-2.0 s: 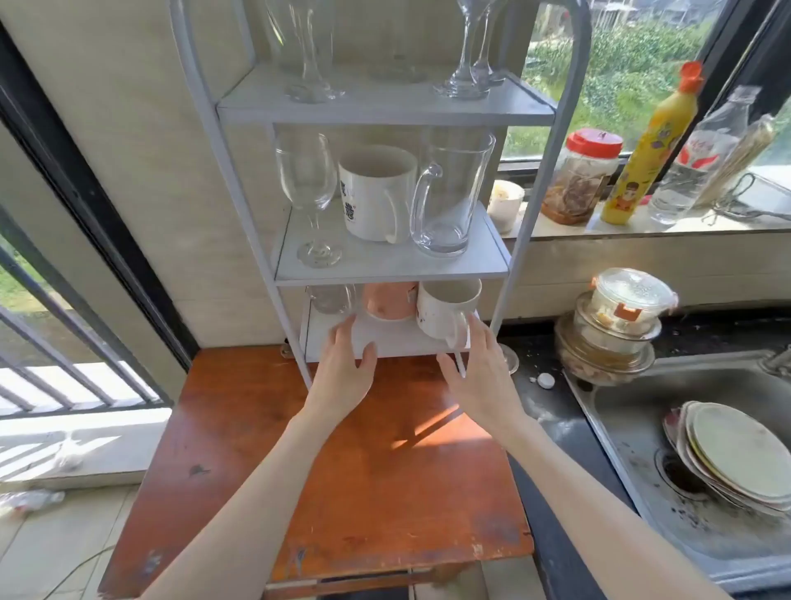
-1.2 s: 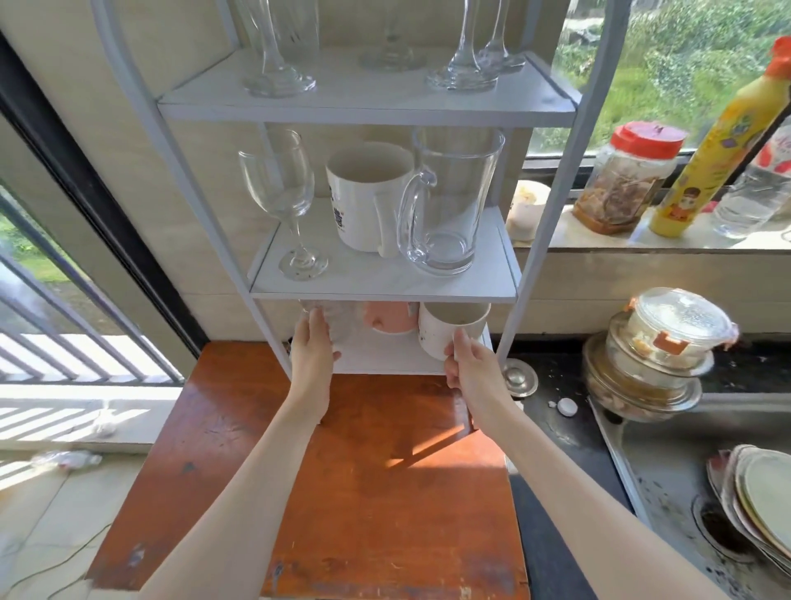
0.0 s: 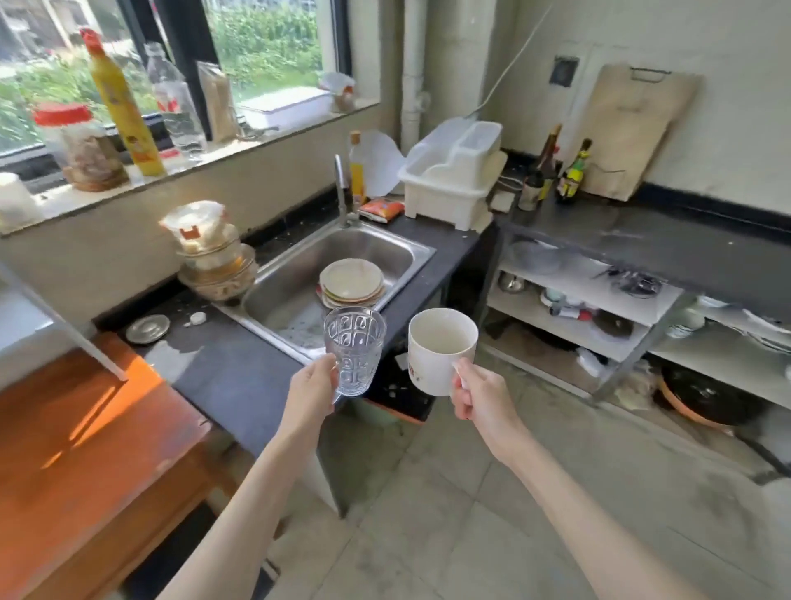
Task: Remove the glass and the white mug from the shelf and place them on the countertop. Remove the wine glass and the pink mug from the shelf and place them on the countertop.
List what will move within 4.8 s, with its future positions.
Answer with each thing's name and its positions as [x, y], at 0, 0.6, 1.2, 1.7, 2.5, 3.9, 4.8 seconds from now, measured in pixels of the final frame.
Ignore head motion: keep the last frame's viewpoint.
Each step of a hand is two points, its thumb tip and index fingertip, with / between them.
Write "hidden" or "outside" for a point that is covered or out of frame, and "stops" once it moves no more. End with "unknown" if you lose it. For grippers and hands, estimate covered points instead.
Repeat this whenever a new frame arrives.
patterned clear glass mug: [353, 350] [688, 308] [752, 224] [767, 212] [766, 198] [776, 178] hidden
white mug with small colorful print: [441, 350] outside outside outside outside outside hidden
left hand: [332, 359]/[328, 378] [650, 316]/[651, 320] [724, 235]/[733, 239] [746, 222]/[755, 228] [758, 210]/[759, 216] [754, 192]/[746, 185] [736, 226]/[674, 219]
right hand: [456, 363]/[468, 389] outside outside outside outside/[785, 230] outside/[789, 191] [712, 217]/[683, 190]

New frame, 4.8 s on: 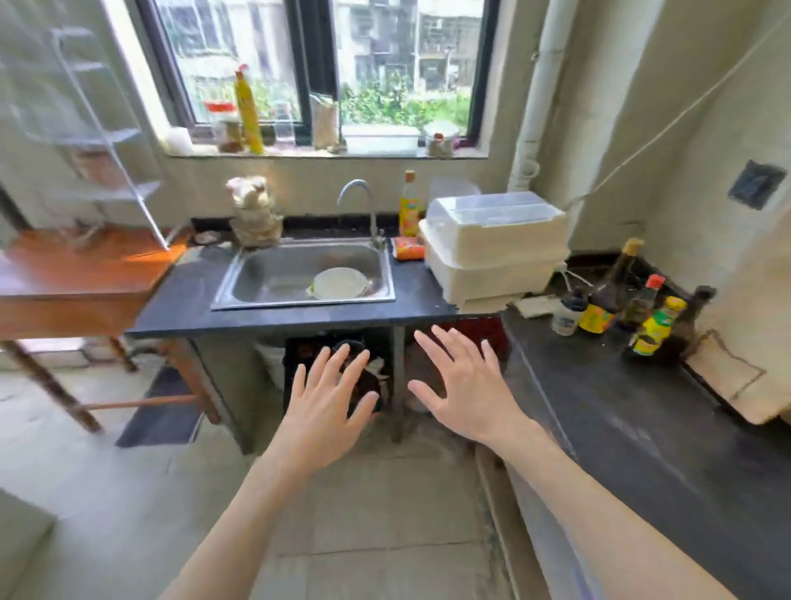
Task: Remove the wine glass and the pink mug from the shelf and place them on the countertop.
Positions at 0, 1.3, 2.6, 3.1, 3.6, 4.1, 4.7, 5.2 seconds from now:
small wine glass: hidden outside outside outside outside outside [174, 265] [417, 371]
pink mug: [99, 168] [99, 168] hidden hidden [54, 180] [71, 204] [164, 335] [426, 508]
left hand: [372, 392]/[364, 344] outside outside [1, 110]/outside outside [6, 162]/[16, 156] [167, 269]/[206, 259] [421, 393]/[446, 365]
right hand: [410, 378]/[416, 324] [25, 203]/[32, 178] [69, 175]/[63, 179] [57, 169]/[61, 174] [56, 177]/[60, 184] [89, 216]/[76, 217] [205, 343]/[186, 365] [476, 566]/[435, 578]

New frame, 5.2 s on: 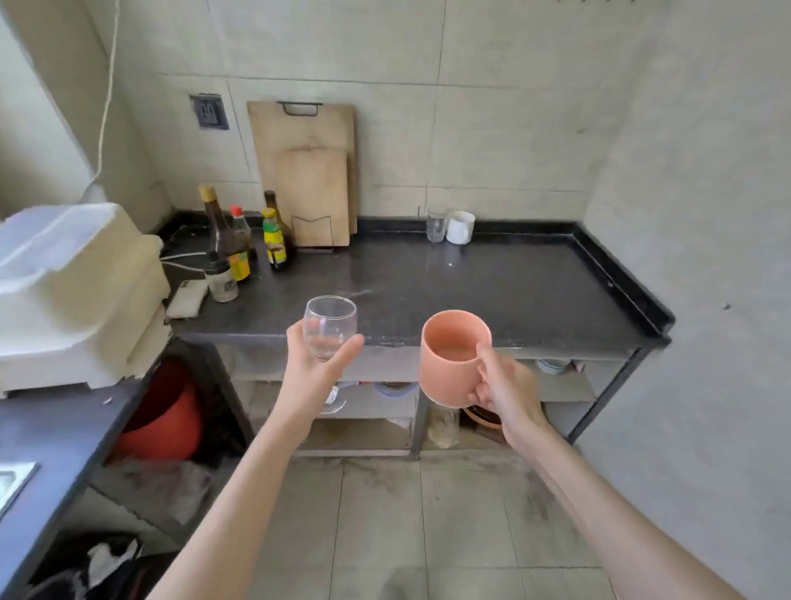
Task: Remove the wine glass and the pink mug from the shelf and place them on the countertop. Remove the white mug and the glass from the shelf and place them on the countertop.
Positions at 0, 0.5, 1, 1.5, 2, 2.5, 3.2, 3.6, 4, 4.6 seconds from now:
small wine glass: [330, 341] [433, 255] [472, 226] [487, 226] stops
pink mug: [454, 358] [510, 256] [531, 224] [519, 226] [514, 225] [515, 223] [513, 229] stops
left hand: [365, 335]/[329, 318] [452, 247]/[433, 239] [489, 220]/[470, 216] [501, 223]/[484, 216] [500, 220]/[487, 213] [503, 216]/[484, 216] [440, 197]/[412, 189] [367, 317]/[303, 312] outside unknown
right hand: [478, 346]/[484, 373] [524, 262]/[524, 273] [540, 227]/[536, 235] [528, 226]/[524, 235] [522, 224]/[519, 231] [523, 224]/[525, 236] [450, 199]/[439, 181] [377, 294]/[343, 259] [157, 556]/[37, 523] unknown

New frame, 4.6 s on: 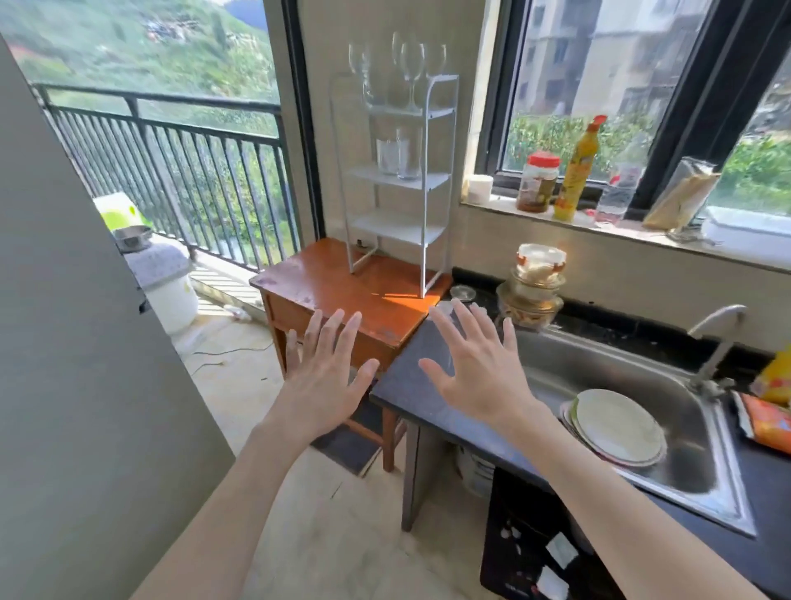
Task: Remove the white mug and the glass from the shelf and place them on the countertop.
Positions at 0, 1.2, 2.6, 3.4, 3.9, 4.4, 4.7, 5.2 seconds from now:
white mug with black print: [388, 155] [388, 155] [340, 158] [417, 300] outside hidden hidden hidden
tall smooth clear glass mug: [407, 153] [407, 153] [366, 173] [443, 388] hidden hidden hidden hidden
left hand: [370, 353]/[356, 305] [352, 170]/[356, 160] [333, 158]/[331, 164] [413, 293]/[394, 298] outside unknown
right hand: [420, 355]/[431, 300] [371, 163]/[383, 152] [368, 167]/[358, 173] [438, 381]/[396, 400] unknown

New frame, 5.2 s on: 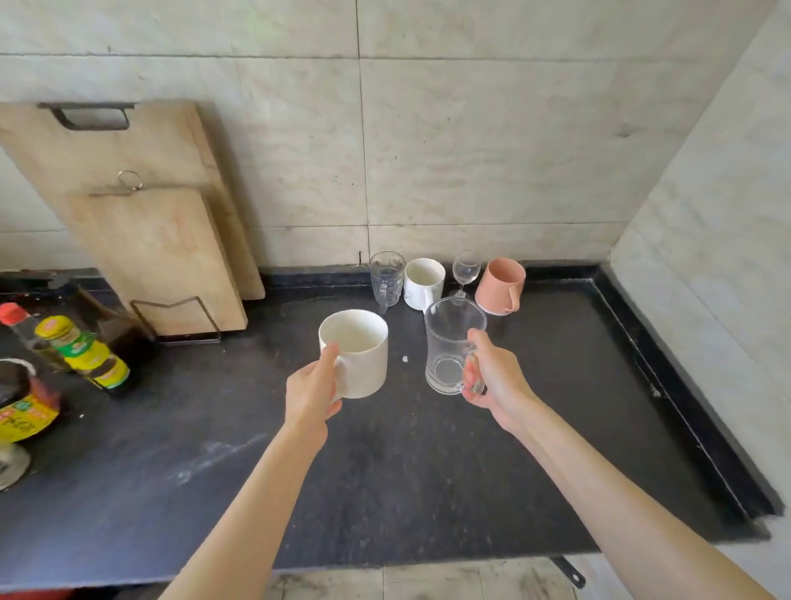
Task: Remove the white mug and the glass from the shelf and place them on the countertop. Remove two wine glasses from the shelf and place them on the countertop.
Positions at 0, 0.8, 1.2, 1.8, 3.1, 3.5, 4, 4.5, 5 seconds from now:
white mug with black print: [353, 353] [374, 317] stops
tall smooth clear glass mug: [454, 345] [427, 313] [427, 306] [431, 312] stops
left hand: [337, 342]/[344, 359] [363, 328]/[372, 339] [370, 331]/[379, 349] [347, 344]/[331, 316] unknown
right hand: [469, 334]/[467, 363] [437, 320]/[421, 337] [436, 314]/[423, 327] [421, 327]/[430, 306] unknown

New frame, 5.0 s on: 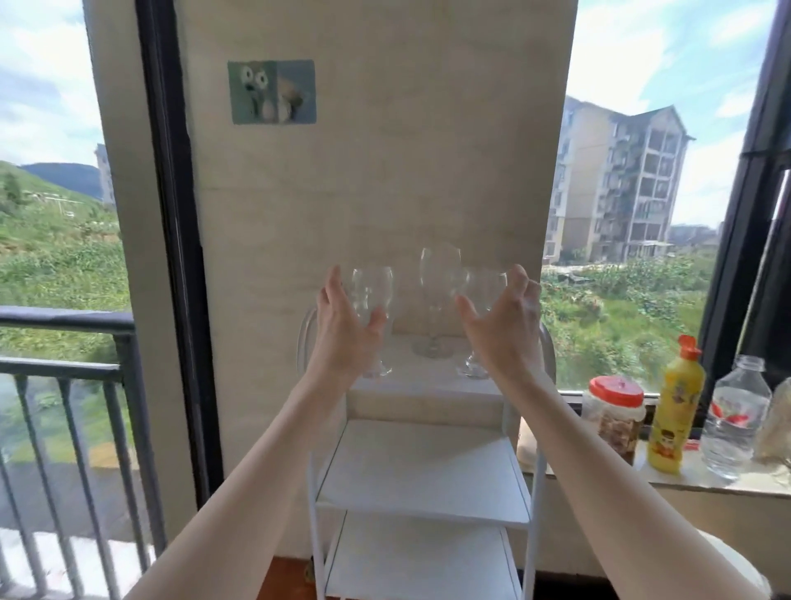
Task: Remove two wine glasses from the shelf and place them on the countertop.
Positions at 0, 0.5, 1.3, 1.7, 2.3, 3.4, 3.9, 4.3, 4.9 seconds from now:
large wine glass: [373, 309] [372, 307] [773, 465] hidden hidden hidden hidden hidden hidden
large wine glass: [481, 309] [479, 306] outside hidden hidden hidden hidden hidden hidden
left hand: [383, 300]/[333, 260] [391, 292]/[347, 271] outside/[768, 356] unknown
right hand: [459, 293]/[516, 262] [458, 296]/[500, 274] outside unknown

